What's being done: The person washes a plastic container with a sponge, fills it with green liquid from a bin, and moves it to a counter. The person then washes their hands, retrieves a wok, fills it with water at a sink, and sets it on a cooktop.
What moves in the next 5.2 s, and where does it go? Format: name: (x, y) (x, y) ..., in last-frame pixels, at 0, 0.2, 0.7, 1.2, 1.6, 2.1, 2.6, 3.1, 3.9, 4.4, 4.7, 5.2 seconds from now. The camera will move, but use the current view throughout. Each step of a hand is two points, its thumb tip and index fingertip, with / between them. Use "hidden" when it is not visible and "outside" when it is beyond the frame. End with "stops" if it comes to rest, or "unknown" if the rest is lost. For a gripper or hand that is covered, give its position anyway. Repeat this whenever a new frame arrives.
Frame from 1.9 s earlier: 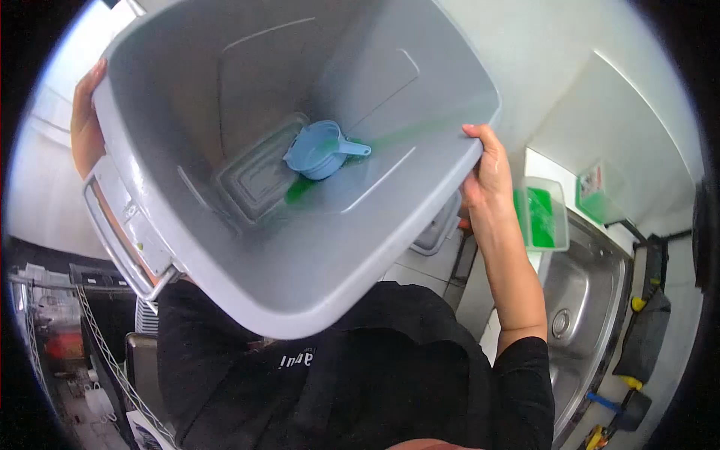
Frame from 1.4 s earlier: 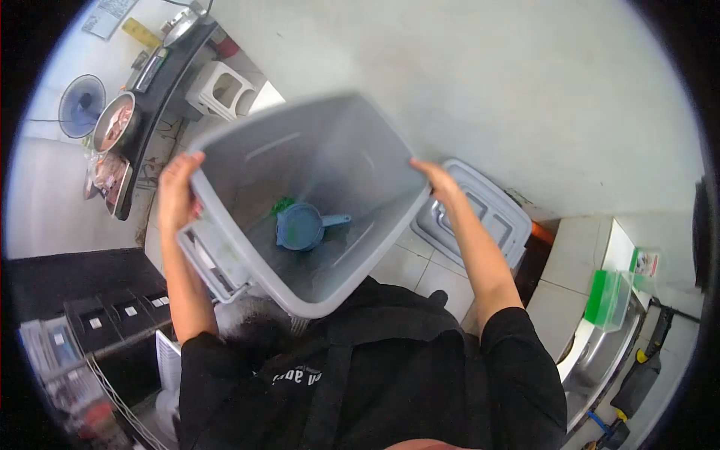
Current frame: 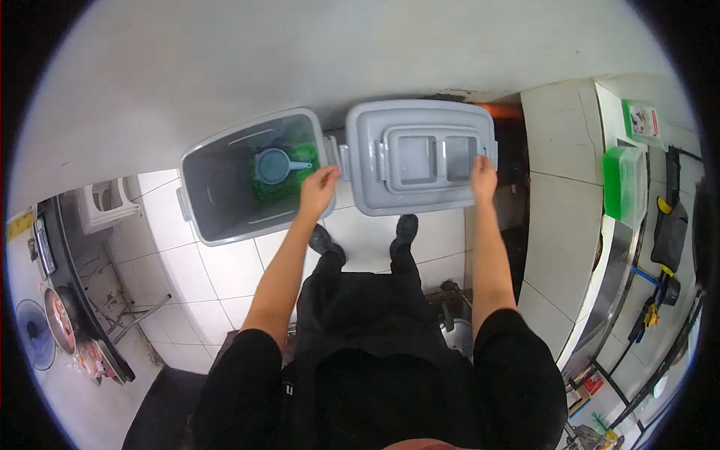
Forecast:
grey plastic bin lid: (421, 157) (419, 157) (428, 152) (353, 172) (252, 184) (258, 178) (254, 176) (254, 176) hidden hidden hidden hidden
clear plastic container of green liquid: (626, 186) (626, 186) (626, 186) (626, 186) (626, 186) (626, 186) (625, 185) (503, 210) (70, 290) (40, 217) (38, 144) hidden
left hand: (337, 174)/(336, 170) (352, 169)/(346, 177) (379, 163)/(372, 181) (261, 210)/(272, 227) (184, 223)/(193, 230) (215, 236)/(212, 241) (320, 235)/(309, 227) (248, 275)/(253, 264) (67, 317)/(76, 306) (37, 236)/(41, 226) (29, 162)/(36, 151) unknown
right hand: (477, 156)/(480, 157) (497, 161)/(490, 172) (507, 171)/(494, 175) (434, 192)/(454, 181) (307, 198)/(336, 178) (417, 154)/(430, 144) (634, 207)/(626, 212) (551, 225)/(544, 225) (58, 274)/(63, 270) (32, 203)/(35, 200) unknown

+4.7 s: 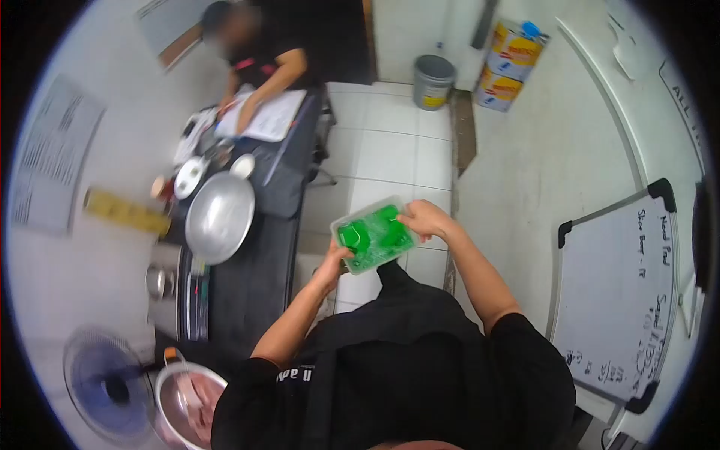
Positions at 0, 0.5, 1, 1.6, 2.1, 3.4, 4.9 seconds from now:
clear plastic container of green liquid: (375, 235) (428, 86) (483, 35) (571, 46) (626, 92) (691, 191) (691, 290)
left hand: (351, 253)/(347, 233) (410, 78)/(406, 78) (470, 24)/(472, 28) (561, 33)/(563, 40) (621, 82)/(622, 89) (691, 183)/(688, 186) (693, 286)/(690, 289)
right hand: (399, 216)/(410, 226) (449, 73)/(459, 84) (499, 32)/(504, 40) (584, 49)/(587, 56) (635, 97)/(636, 102) (694, 197)/(694, 202) (691, 295)/(690, 296)

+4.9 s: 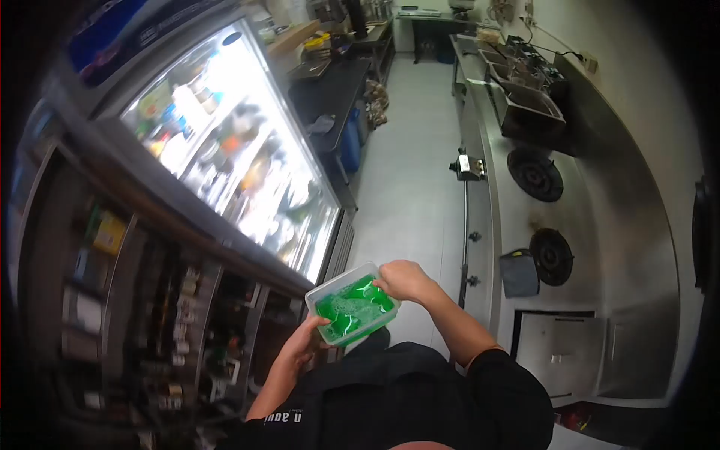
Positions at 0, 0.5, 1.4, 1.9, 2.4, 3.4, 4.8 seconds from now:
clear plastic container of green liquid: (352, 306) (389, 134) (404, 45) (416, 28) (438, 19) (501, 43) hidden
left hand: (326, 320)/(335, 310) (367, 121)/(370, 120) (391, 37)/(394, 40) (408, 20)/(408, 24) (428, 9)/(431, 13) (469, 34)/(474, 34) (455, 24)/(455, 24)
right hand: (377, 285)/(390, 283) (406, 114)/(416, 118) (410, 32)/(414, 36) (425, 20)/(426, 22) (445, 16)/(445, 17) (506, 45)/(507, 48) (493, 31)/(494, 34)

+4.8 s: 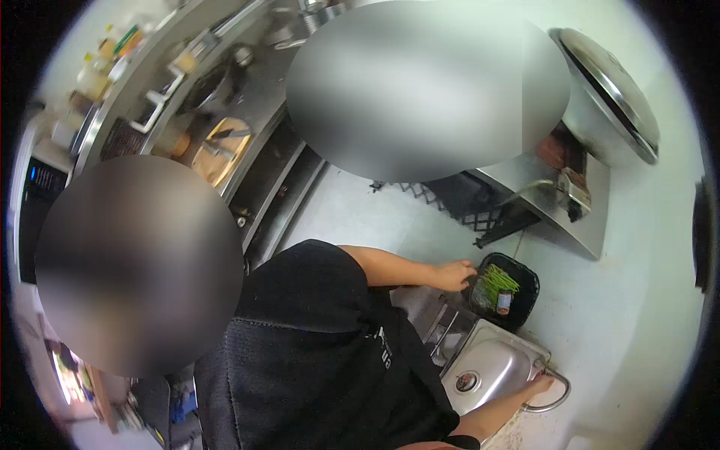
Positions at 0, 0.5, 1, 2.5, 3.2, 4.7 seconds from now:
black frying pan: (390, 32) (390, 32) (390, 32) (390, 32) hidden (409, 38)
left hand: (465, 286)/(474, 274) (404, 267)/(410, 254) (483, 347)/(487, 342) (540, 383)/(541, 382) (453, 254)/(469, 246) (347, 56)/(336, 57)
right hand: (557, 376)/(552, 371) (557, 357)/(552, 356) (528, 385)/(528, 379) (459, 381)/(457, 383) (524, 336)/(528, 334) (456, 109)/(460, 106)

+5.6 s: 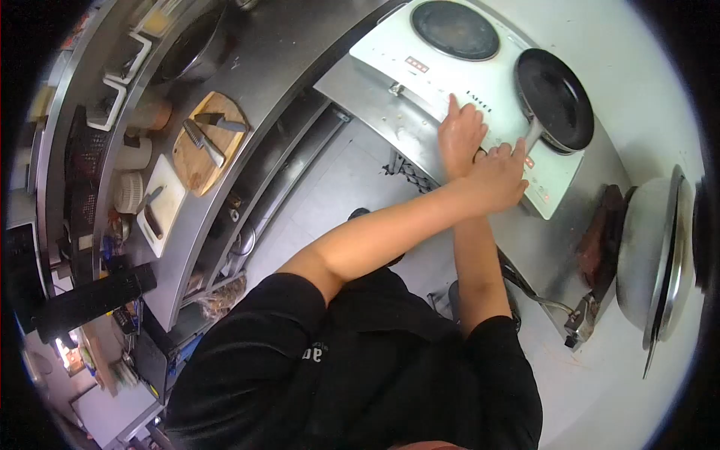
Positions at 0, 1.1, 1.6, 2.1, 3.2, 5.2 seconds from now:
left hand: (518, 180)/(513, 141) (314, 195)/(315, 174) (295, 223)/(295, 209) unknown
right hand: (451, 117)/(451, 104) (426, 97)/(435, 92) (370, 88)/(389, 100) unknown

